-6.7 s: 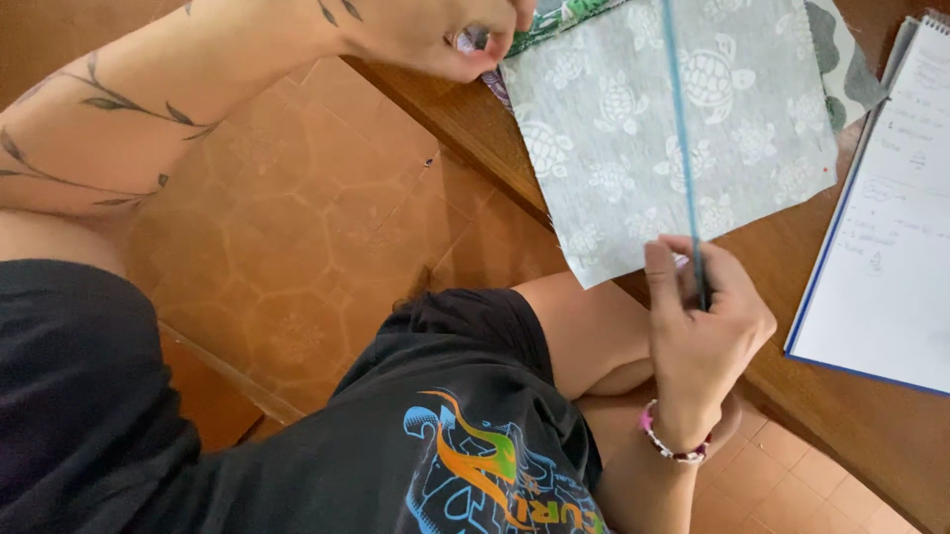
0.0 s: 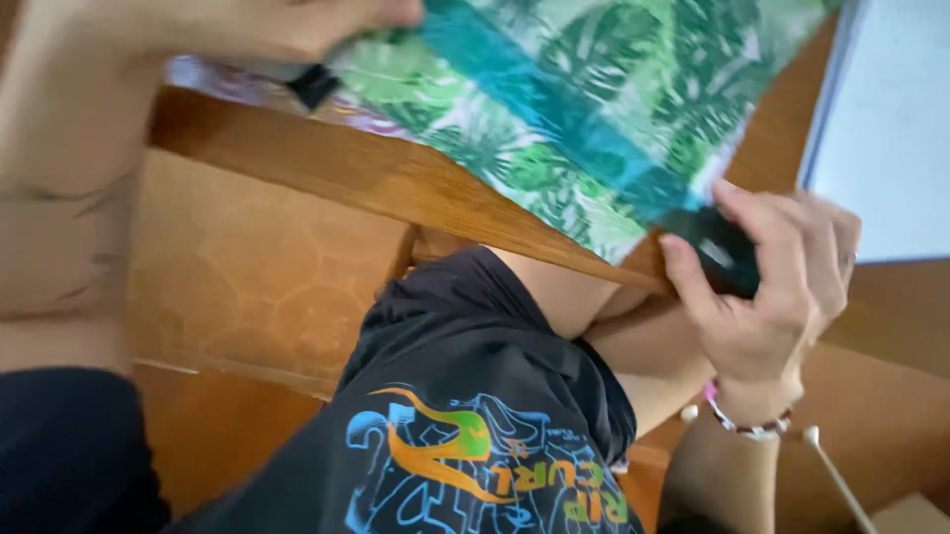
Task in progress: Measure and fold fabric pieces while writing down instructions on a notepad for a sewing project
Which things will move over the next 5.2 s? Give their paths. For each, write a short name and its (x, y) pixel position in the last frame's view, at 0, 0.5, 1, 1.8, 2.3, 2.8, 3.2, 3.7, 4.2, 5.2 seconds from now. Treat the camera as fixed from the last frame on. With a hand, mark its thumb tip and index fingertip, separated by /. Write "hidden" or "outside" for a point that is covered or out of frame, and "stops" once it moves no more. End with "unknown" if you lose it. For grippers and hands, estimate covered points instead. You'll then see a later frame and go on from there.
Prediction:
translucent teal ruler: (572, 131) (584, 138) (561, 118) (590, 117) (599, 116) (599, 115) (592, 119) (591, 117) (591, 119) (590, 138)
right hand: (672, 223)/(724, 190) (690, 231)/(724, 223) outside outside outside outside outside (945, 39)/outside outside outside

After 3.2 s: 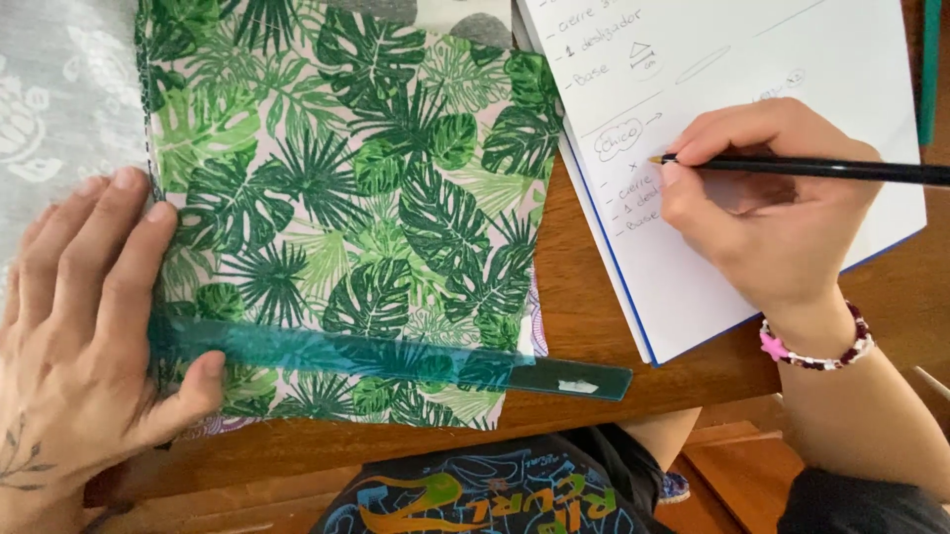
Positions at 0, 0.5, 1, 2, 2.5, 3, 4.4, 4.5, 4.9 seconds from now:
translucent teal ruler: (389, 359) (388, 359) (389, 360) (378, 363) (381, 416) (335, 347) (292, 305) (297, 304) (305, 304)
black pencil with white cap: (831, 169) (812, 175) (821, 169) (758, 8) stops
stack of leaf- and turtle-print fabric pieces: (344, 211) (344, 211) (344, 211) (344, 211) (321, 213) hidden (199, 341) stops
left hand: (222, 353)/(164, 209) (221, 352)/(166, 213) (222, 351)/(166, 209) (177, 422)/(118, 301) (189, 337)/(118, 264) unknown
right hand: (669, 159)/(687, 153) (665, 160)/(676, 155) (670, 147)/(684, 144) (774, 208)/(824, 161) (582, 463)/(528, 452) (436, 383)/(402, 408) (424, 294)/(419, 291) (434, 289)/(431, 283) (455, 273)/(454, 266)

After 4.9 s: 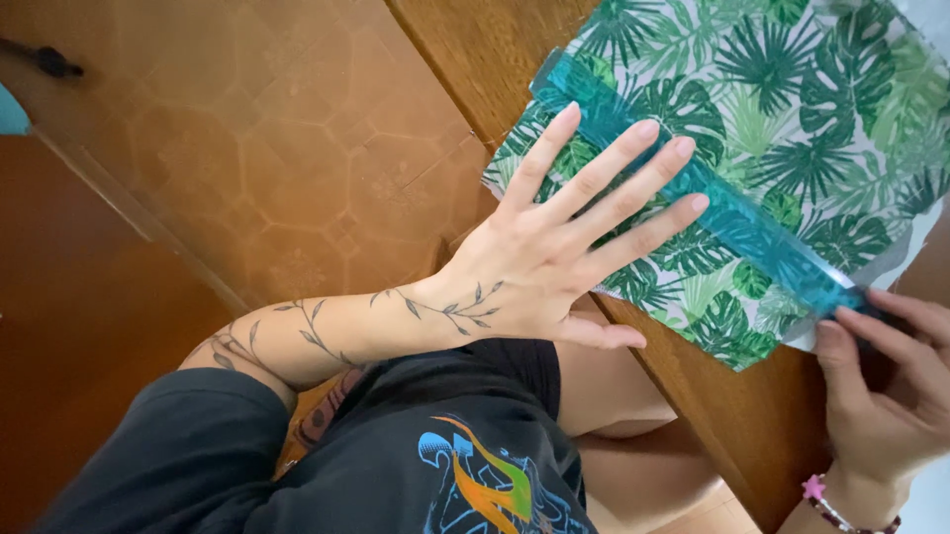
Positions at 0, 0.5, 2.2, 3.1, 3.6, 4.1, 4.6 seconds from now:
translucent teal ruler: (704, 196) (693, 185) (722, 198) (730, 204) stops
left hand: (665, 354)/(706, 198) (699, 358)/(737, 195) (672, 368)/(732, 223) (713, 494)/(869, 470) (738, 505)/(889, 510) outside outside
right hand: (834, 312)/(850, 309) (922, 314)/(920, 312) outside outside outside outside outside

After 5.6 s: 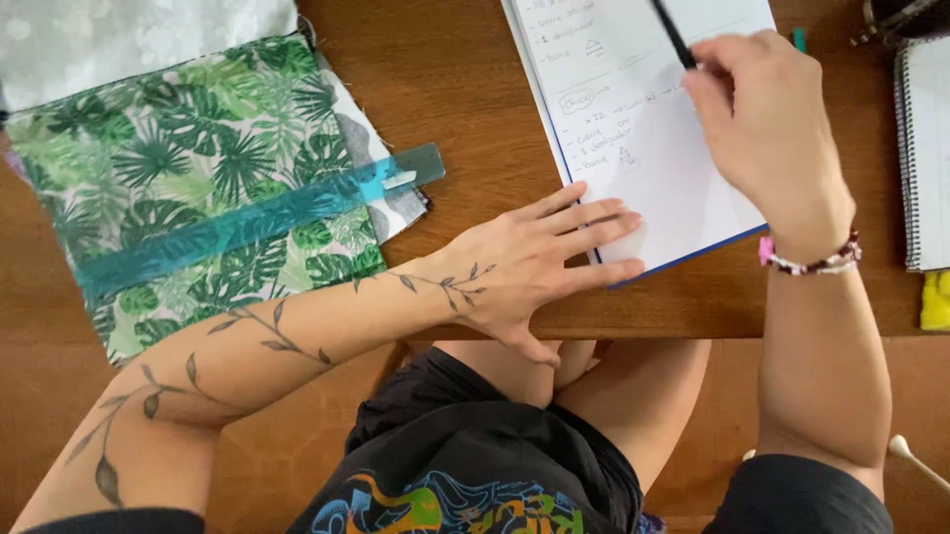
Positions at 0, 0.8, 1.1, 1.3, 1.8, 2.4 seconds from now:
black pencil with white cap: (663, 18) (728, 113) stops
left hand: (556, 365)/(639, 265) (544, 335)/(636, 256) stops
right hand: (691, 74)/(689, 45) (595, 126)/(601, 121) (595, 127)/(597, 123) (596, 128)/(597, 125) (596, 125)/(602, 120) (606, 124)/(613, 118)

